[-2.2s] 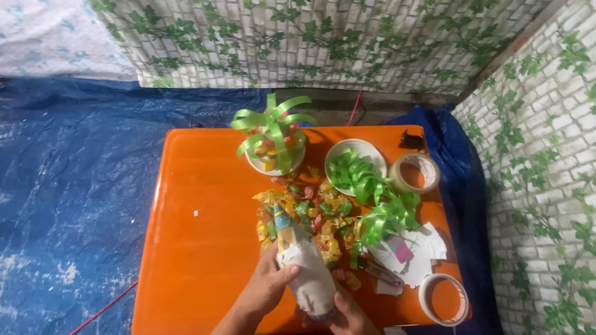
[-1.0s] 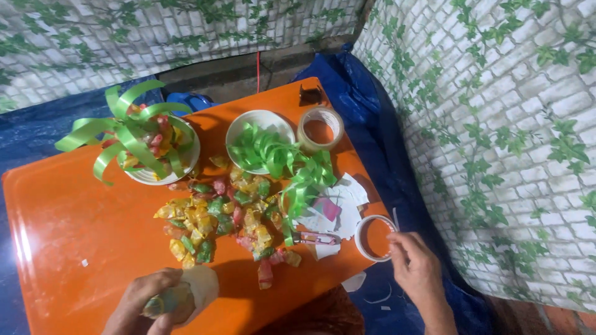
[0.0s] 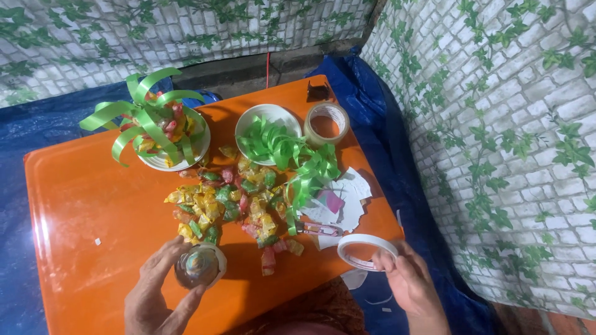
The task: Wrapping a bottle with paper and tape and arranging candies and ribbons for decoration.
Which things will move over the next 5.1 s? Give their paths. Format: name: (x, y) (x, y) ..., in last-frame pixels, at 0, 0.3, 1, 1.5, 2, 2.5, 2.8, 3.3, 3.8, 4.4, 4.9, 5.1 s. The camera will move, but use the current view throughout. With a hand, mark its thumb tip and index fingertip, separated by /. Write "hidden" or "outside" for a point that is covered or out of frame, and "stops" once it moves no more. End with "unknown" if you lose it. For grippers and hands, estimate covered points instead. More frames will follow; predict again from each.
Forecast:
paper-wrapped bottle: (200, 266) (201, 266) (219, 250) (227, 250) stops
white tape roll: (368, 253) (351, 252) (329, 255) (318, 268) (315, 220) (222, 163) (203, 162) (220, 168) (232, 200) (231, 182) (228, 180) (234, 179)
left hand: (203, 286)/(179, 247) (199, 283)/(189, 253) (218, 259)/(213, 233) (233, 266)/(219, 228) (132, 223)/(128, 211) (203, 179)/(218, 174) (172, 175)/(199, 180) (196, 178)/(212, 164) (215, 199)/(227, 193) (204, 191)/(220, 177) (200, 194)/(214, 191) (206, 198)/(217, 186)
right hand: (400, 257)/(391, 265) (384, 254)/(379, 265) (360, 259)/(353, 265) (344, 244)/(329, 246) (338, 195)/(323, 205) (266, 161)/(253, 153) (275, 213)/(266, 196) (239, 190)/(230, 196) (242, 192)/(242, 202) (254, 184)/(252, 178) (253, 177)/(245, 160) (262, 170)/(254, 164)

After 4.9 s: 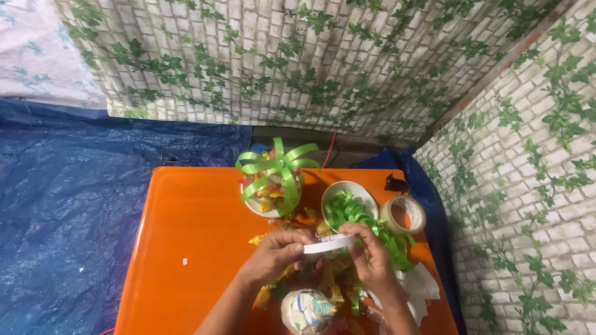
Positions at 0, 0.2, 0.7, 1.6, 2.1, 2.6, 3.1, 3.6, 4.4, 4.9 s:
white tape roll: (330, 244) (330, 243) (324, 240) (323, 234) (318, 222) (345, 214) (344, 248) (350, 253) stops
left hand: (302, 249)/(312, 249) (305, 253)/(317, 246) (308, 248)/(317, 228) (312, 254)/(320, 248) (318, 251)/(334, 240) (315, 247)/(314, 249) (330, 269)/(336, 256) (323, 275)/(335, 263) (336, 268)/(329, 264) (318, 264)/(319, 267)
right hand: (350, 247)/(344, 230) (351, 242)/(344, 233) (333, 245)/(331, 232) (350, 239)/(350, 219) (330, 251)/(331, 235) (344, 242)/(340, 238) (341, 269)/(336, 259) (343, 270)/(339, 263) (349, 264)/(344, 252) (349, 271)/(343, 257)

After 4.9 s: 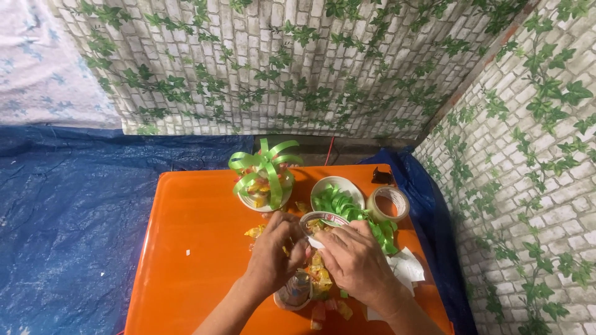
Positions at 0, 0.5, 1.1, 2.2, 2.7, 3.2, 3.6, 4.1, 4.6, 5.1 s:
paper-wrapped bottle: (293, 290) (293, 290) hidden (297, 278) (300, 330) (312, 315) (305, 318) (304, 319) (299, 331) (301, 332)
white tape roll: (324, 231) (336, 239) (366, 224) (363, 256) (344, 306) (328, 313) (325, 314) (328, 300) (332, 310) (336, 319)
left hand: (298, 242)/(297, 243) (303, 250)/(318, 212) (362, 259)/(365, 250) (305, 285)/(308, 258) (308, 312)/(315, 293) (311, 326)/(313, 294) (298, 307)/(307, 310) outside/(307, 307) (301, 333)/(311, 314) (296, 327)/(309, 315)
right hand: (322, 244)/(316, 233) (359, 241)/(342, 241) (370, 251)/(366, 232) (373, 279)/(373, 264) (345, 306)/(342, 299) (326, 309)/(326, 307) (320, 312)/(319, 300) (324, 306)/(320, 300) (322, 320)/(318, 317) (319, 319)/(318, 320)

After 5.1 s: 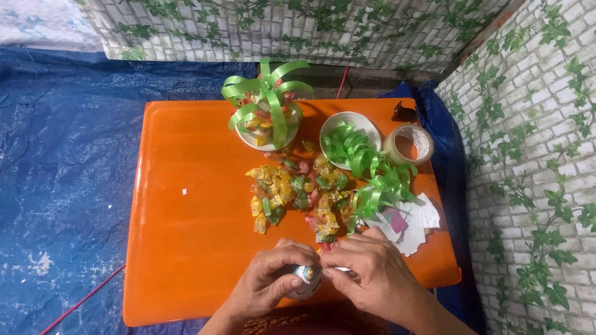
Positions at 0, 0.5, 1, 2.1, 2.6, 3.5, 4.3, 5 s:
paper-wrapped bottle: (304, 278) (301, 278) (305, 270) (300, 264) (300, 264) (297, 260) (299, 273) (302, 276)
left hand: (300, 280)/(314, 266) (315, 295)/(305, 267) (306, 283)/(307, 253) (310, 277)/(300, 263) (301, 280)/(306, 253) (305, 276)/(299, 257) (304, 293)/(300, 269) (295, 287)/(308, 264)
right hand: (325, 269)/(324, 270) (328, 269)/(329, 270) (325, 268)/(326, 266) (319, 264)/(327, 267) (314, 278)/(321, 274) (331, 269)/(331, 270) (326, 267)/(330, 273) (322, 270)/(326, 270)

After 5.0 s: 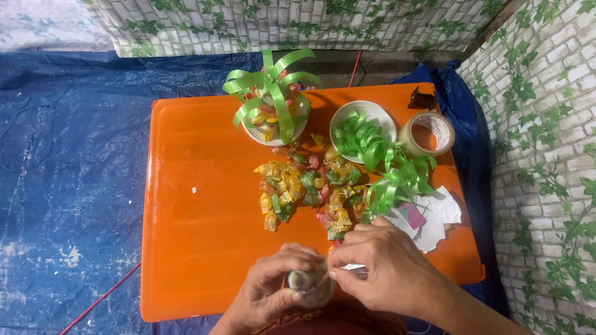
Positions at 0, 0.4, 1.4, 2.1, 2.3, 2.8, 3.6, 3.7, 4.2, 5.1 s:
paper-wrapped bottle: (306, 283) (313, 278) (320, 283) (313, 289) (307, 280) (307, 286) (318, 294) (319, 282) (308, 280) (312, 294)
white tape roll: (355, 269) (352, 257) (356, 261) (363, 268) (363, 268) (361, 266) (350, 262) (349, 260) (352, 268) (360, 273)
left hand: (299, 295)/(313, 270) (328, 309)/(322, 258) (312, 294)/(325, 257) (310, 297)/(313, 261) (308, 283)/(301, 250) (308, 293)/(302, 261) (302, 285)/(314, 264) (318, 294)/(317, 241) (320, 298)/(307, 262) (301, 303)/(315, 269)
right hand: (330, 272)/(334, 272) (330, 264)/(334, 261) (333, 269)/(339, 265) (335, 278)/(336, 270) (334, 281)/(342, 278) (338, 285)/(360, 286) (327, 271)/(331, 266) (324, 268)/(325, 257) (329, 286)/(325, 270) (328, 277)/(334, 274)

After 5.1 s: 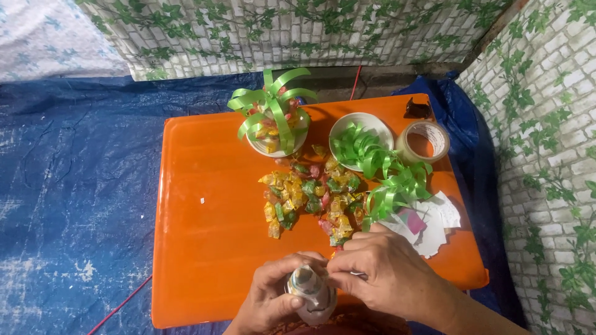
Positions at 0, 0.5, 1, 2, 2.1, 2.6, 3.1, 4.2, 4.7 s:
paper-wrapped bottle: (310, 291) (312, 296) (302, 263) (297, 272) (295, 272) (298, 275) (308, 293) (295, 276) (298, 286)
white tape roll: (358, 274) (348, 271) (343, 273) hidden hidden (342, 259) hidden (342, 257) hidden
left hand: (299, 299)/(313, 268) (299, 299)/(317, 271) (313, 285)/(299, 241) (309, 290)/(294, 250) (305, 288)/(291, 249) (308, 290)/(294, 254) (310, 310)/(312, 273) (305, 295)/(291, 248) (305, 305)/(295, 263)
right hand: (327, 278)/(332, 275) (317, 290)/(327, 272) (329, 287)/(321, 235) (320, 263)/(333, 263) (317, 260)/(333, 265) (322, 265)/(340, 274) (323, 278)/(336, 278) (336, 268)/(332, 267) (320, 264)/(333, 268)

